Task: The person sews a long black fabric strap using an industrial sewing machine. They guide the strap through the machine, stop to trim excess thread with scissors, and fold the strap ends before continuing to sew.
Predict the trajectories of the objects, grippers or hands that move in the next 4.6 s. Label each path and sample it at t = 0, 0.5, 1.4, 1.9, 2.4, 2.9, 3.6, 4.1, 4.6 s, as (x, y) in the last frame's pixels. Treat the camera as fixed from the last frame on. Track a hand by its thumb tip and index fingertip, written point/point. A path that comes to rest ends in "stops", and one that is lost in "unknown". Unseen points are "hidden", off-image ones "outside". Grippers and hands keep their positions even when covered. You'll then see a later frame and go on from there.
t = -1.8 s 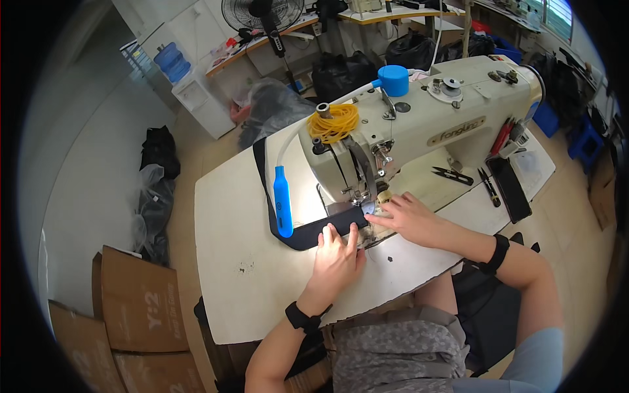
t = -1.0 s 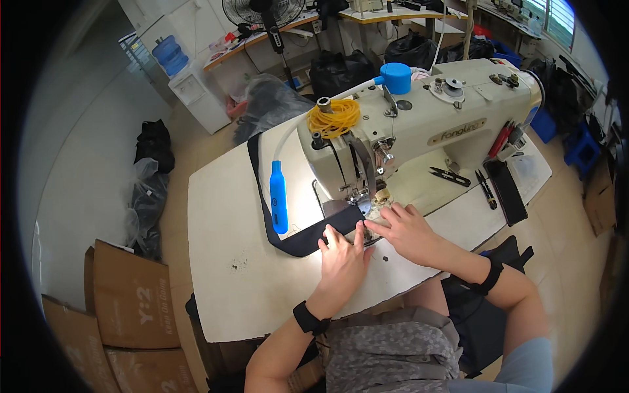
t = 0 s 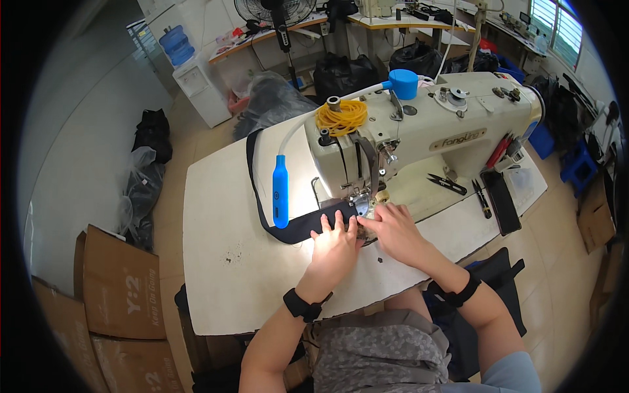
long black fabric strap: (280, 236) (271, 215) (272, 208) (271, 209) (270, 207) (270, 208) (273, 208) (276, 223) (306, 251)
left hand: (359, 244)/(351, 218) (356, 237)/(345, 210) (344, 213)/(336, 203) (345, 212)/(336, 206) (346, 217)/(339, 212) (347, 214)/(340, 211) (328, 219)/(325, 202) (331, 227)/(322, 205) (379, 267)/(355, 268)
right hand: (380, 229)/(362, 219) (377, 223)/(359, 210) (374, 220)/(362, 209) (373, 222)/(362, 210) (372, 223)/(361, 212) (351, 215)/(349, 209) (381, 210)/(378, 206) (388, 210)/(381, 203) (395, 210)/(388, 205)

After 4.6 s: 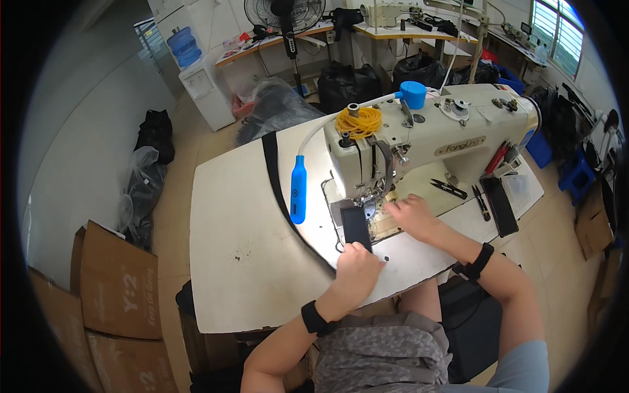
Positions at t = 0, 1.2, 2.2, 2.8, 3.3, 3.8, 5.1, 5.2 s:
long black fabric strap: (313, 252) (319, 246) hidden hidden hidden hidden (269, 248) (269, 248)
black thread snips: (449, 189) (449, 189) hidden hidden hidden hidden (366, 204) (360, 205)
left hand: (383, 267)/(359, 269) (387, 266)/(369, 258) (342, 229)/(332, 212) (457, 210)/(444, 199) (458, 210)/(447, 203) (462, 209)/(452, 204) (316, 225)/(310, 232) (317, 225)/(310, 232)
right hand: (398, 213)/(392, 208) (372, 248)/(367, 221) (424, 195)/(427, 190) (400, 209)/(403, 203) (410, 218)/(419, 213) (416, 225)/(421, 222) (366, 226)/(366, 216) (362, 224)/(361, 216)

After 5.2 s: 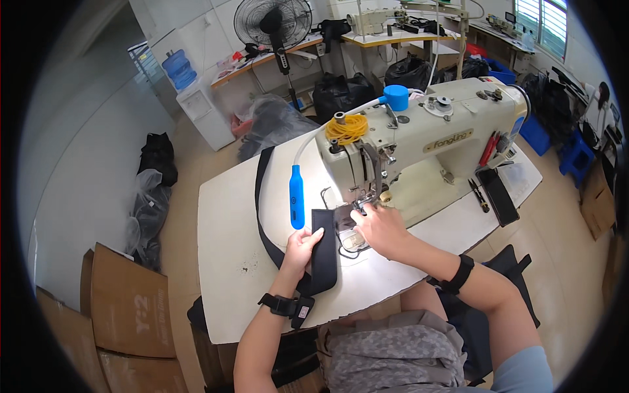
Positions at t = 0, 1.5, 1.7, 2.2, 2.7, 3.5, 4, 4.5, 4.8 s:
long black fabric strap: (276, 255) (328, 268) (343, 271) (331, 258) (332, 259) (339, 259) (344, 264) (340, 256) (340, 257)
black thread snips: (360, 207) (449, 183) (449, 183) (449, 183) (449, 183) (449, 183) (449, 183) (449, 183) (446, 175)
left hand: (322, 231)/(315, 238) (397, 361)/(402, 351) (403, 387)/(416, 362) (330, 290)/(326, 276) (321, 241)/(320, 239) (325, 233)/(321, 236) (337, 260)/(337, 238) (363, 325)/(348, 309) (358, 314)/(354, 307)
right hand: (364, 226)/(362, 219) (394, 276)/(374, 253) (385, 310)/(364, 301) (380, 356)/(390, 345) (375, 352)/(378, 343) (382, 341)/(395, 338) (381, 339)/(393, 335) (453, 192)/(456, 178) (461, 181)/(462, 174)

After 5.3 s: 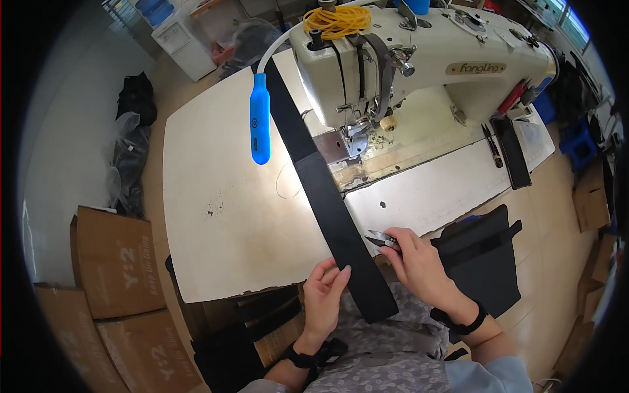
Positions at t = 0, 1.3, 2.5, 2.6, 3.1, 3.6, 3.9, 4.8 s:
long black fabric strap: (323, 196) (328, 198) (316, 201) (315, 202) (313, 206) (315, 206) (313, 205) (309, 203)
black thread snips: (384, 241) (402, 214) (371, 248) (370, 249) (364, 258) (356, 261) (358, 261) (364, 259)
left hand: (345, 271)/(342, 257) (353, 276)/(348, 266) (335, 284)/(332, 266) (334, 283)/(331, 267) (332, 288)/(331, 269) (332, 289)/(333, 272) (331, 291)/(330, 274) (327, 291)/(328, 275)
right hand: (386, 252)/(390, 234) (404, 216)/(398, 214) (376, 257)/(372, 239) (375, 257)/(371, 239) (374, 262)/(367, 245) (371, 266)/(359, 249) (371, 267)/(361, 251) (375, 268)/(372, 251)

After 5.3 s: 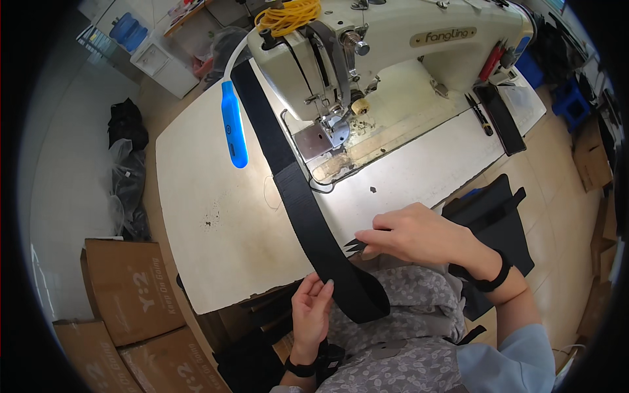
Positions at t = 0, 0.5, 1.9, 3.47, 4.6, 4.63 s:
long black fabric strap: (299, 198) (299, 199) (287, 205) (291, 210) (280, 215) (280, 217)
black thread snips: (358, 246) (355, 248) (351, 266) hidden (449, 99) (443, 96)
left hand: (329, 285)/(328, 268) (329, 284)/(329, 268) (316, 269)/(302, 250) (323, 264)/(320, 255) (300, 270)/(296, 266) (301, 270)/(297, 267)
right hand: (375, 252)/(375, 240) (373, 253)/(371, 240) (343, 277)/(342, 271) (335, 250)/(339, 236) (453, 117)/(451, 91) (451, 121)/(448, 94)

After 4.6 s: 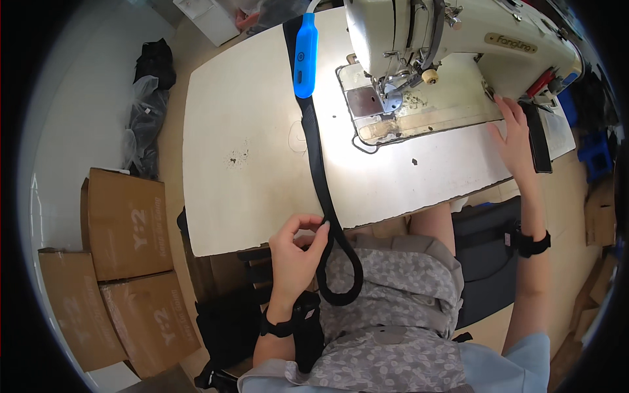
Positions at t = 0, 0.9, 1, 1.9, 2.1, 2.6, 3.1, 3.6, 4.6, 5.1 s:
long black fabric strap: (316, 167) (312, 158) (312, 159) (334, 158) (335, 156) (336, 154) (340, 151) (340, 154) (339, 155) (335, 158)
black thread snips: (492, 98) (502, 107) (475, 148) (399, 262) (400, 260) (400, 256) (439, 221) (409, 268) (398, 264) (438, 227)
left hand: (324, 226)/(321, 222) (325, 251)/(315, 235) (342, 269)/(331, 253) (380, 262)/(370, 238) (380, 262)/(371, 237) (382, 262)/(375, 238) (387, 257)/(379, 235) (367, 245)/(366, 249) (370, 252)/(362, 248) (358, 240)/(357, 242)
right hand: (494, 123)/(497, 98) (511, 116)/(509, 107) (476, 152)/(472, 138) (388, 272)/(396, 244) (387, 268)/(395, 242) (388, 263)/(399, 239) (428, 227)/(440, 211) (396, 278)/(403, 252) (387, 271)/(393, 249) (428, 236)/(432, 213)

